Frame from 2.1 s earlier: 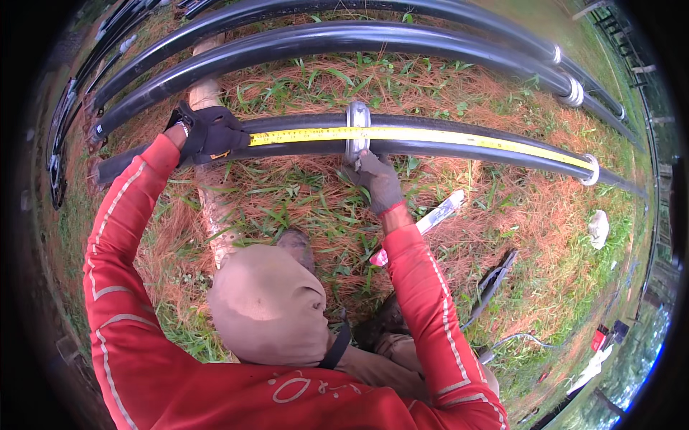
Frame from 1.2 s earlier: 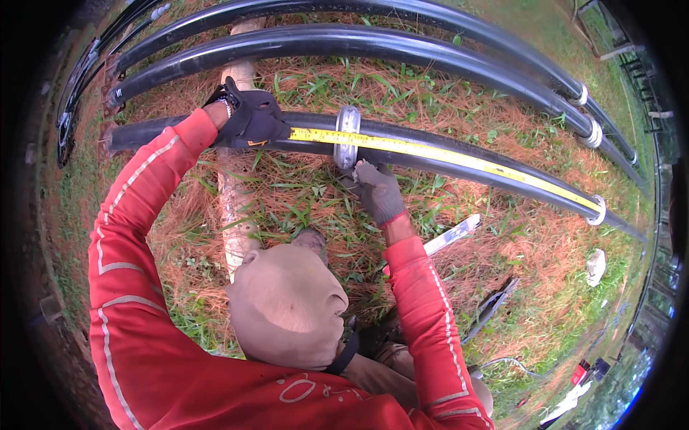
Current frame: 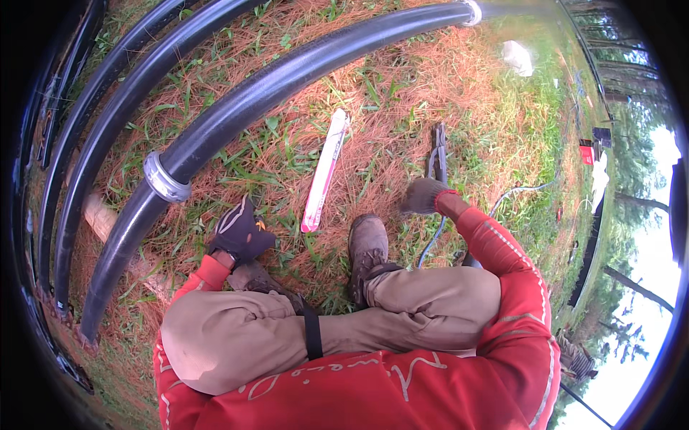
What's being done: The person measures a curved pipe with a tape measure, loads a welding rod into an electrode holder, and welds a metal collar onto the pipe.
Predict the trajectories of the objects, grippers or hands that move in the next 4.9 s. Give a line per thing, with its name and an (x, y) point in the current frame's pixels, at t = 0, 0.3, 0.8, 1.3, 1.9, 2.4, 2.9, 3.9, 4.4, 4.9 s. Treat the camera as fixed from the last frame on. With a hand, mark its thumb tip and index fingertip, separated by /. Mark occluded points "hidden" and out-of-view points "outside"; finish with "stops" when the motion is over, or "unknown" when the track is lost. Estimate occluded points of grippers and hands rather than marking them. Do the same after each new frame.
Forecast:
welding electrode holder: (439, 156) (443, 166) (447, 160) (447, 126) (277, 100) (214, 150) (200, 172) (195, 178) (203, 175) (203, 165)
left hand: (268, 239)/(249, 209) (258, 234)/(240, 201) (189, 206)/(132, 157) (189, 205)/(149, 155) (187, 196)/(149, 154) stops
right hand: (402, 206)/(410, 198) (446, 195)/(460, 185) (446, 184)/(454, 184) (447, 152)/(448, 152) (332, 159)/(329, 122) (293, 180)/(278, 135) (283, 201)/(270, 158) (288, 196)/(262, 156) (276, 207)/(266, 169) (285, 197)/(270, 152)

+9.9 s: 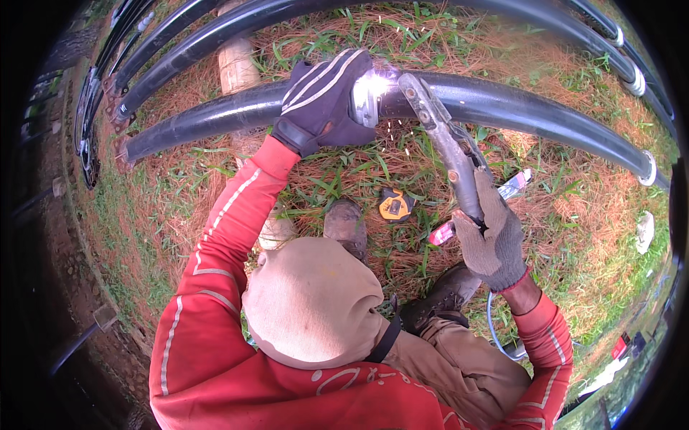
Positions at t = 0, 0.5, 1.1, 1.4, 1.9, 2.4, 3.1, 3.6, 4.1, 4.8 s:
welding electrode holder: (447, 144) (455, 139) (448, 144) (489, 149) (529, 210) (494, 212) (424, 167) (423, 168) (422, 160) (420, 163)
left hand: (370, 125)/(366, 59) (369, 114)/(364, 66) (365, 118)/(358, 64) (372, 119)/(371, 63) (361, 126)/(363, 66) (365, 125)/(368, 64) (361, 129)/(367, 64) (364, 128)/(369, 61) (362, 130)/(369, 60) (358, 132)/(366, 58)
right hand: (462, 217)/(481, 170) (465, 215)/(486, 172) (461, 216)/(483, 168) (496, 228)/(511, 183) (521, 280)/(545, 246) (507, 271)/(520, 233) (460, 214)/(455, 182) (454, 211)/(450, 178) (460, 202)/(454, 179) (455, 207)/(448, 178)

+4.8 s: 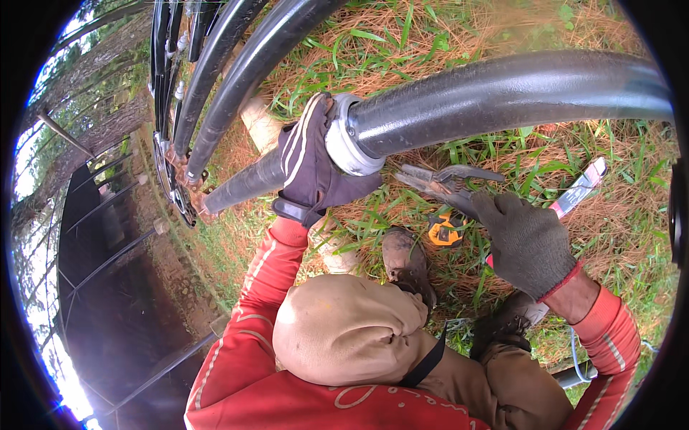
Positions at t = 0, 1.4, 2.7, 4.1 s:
welding electrode holder: (450, 190) (523, 239) (538, 234) hidden
left hand: (373, 172)/(339, 94) (362, 182)/(301, 99) (339, 176)/(313, 113) (320, 189)/(267, 123)
right hand: (501, 237)/(487, 202) (549, 306)/(557, 261) (550, 312)/(576, 260) unknown

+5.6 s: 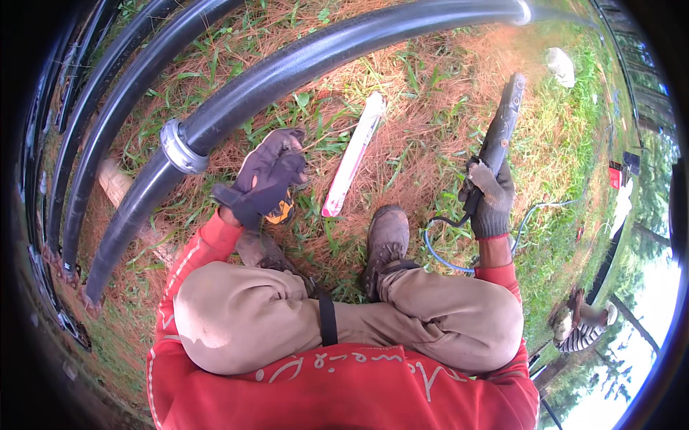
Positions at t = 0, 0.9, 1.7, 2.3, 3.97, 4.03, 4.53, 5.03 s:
welding electrode holder: (498, 134) (354, 99) (160, 125) (173, 134) (176, 130) (176, 132) (178, 133) (176, 127)
thin welding rod: (328, 133) (129, 221) (151, 229) (153, 225) (155, 225) (155, 225) (157, 226) (158, 219)
left hand: (296, 156)/(304, 146) (138, 269)/(129, 255) (163, 262)/(154, 246) (167, 257)/(153, 242) (170, 256)/(153, 243) stops
right hand: (477, 165)/(478, 155) (426, 200)/(427, 117) (169, 178)/(139, 133) (183, 176)/(163, 135) (194, 168)/(161, 139) (191, 170)/(161, 140) (194, 171)/(162, 140) (188, 171)/(164, 129)

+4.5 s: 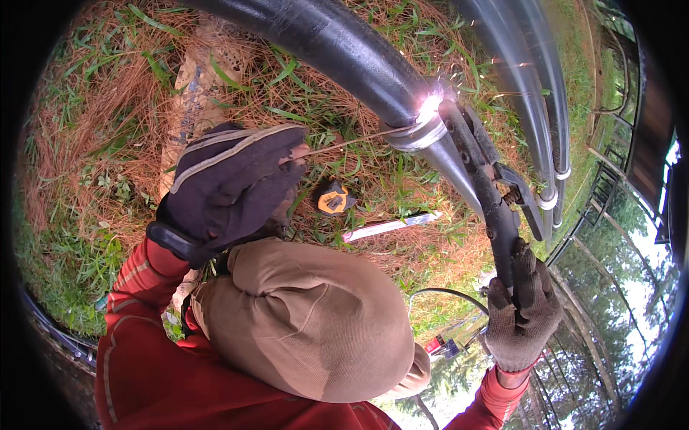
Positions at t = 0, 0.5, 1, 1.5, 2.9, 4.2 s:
welding electrode holder: (490, 191) (496, 190) (493, 191) (491, 189) (490, 189) (504, 166)
thin welding rod: (353, 142) (365, 142) (361, 139) (361, 137) (357, 130) (371, 98)
left hand: (290, 173)/(306, 133) (295, 171)/(312, 133) (289, 167)/(305, 132) (293, 164)/(308, 127) (286, 165)/(297, 121) (296, 138)/(303, 95)
right hand: (501, 293)/(519, 249) (504, 293)/(525, 249) (501, 290)/(521, 251) (501, 289)/(521, 245) (500, 287)/(518, 246) (513, 261)/(532, 218)

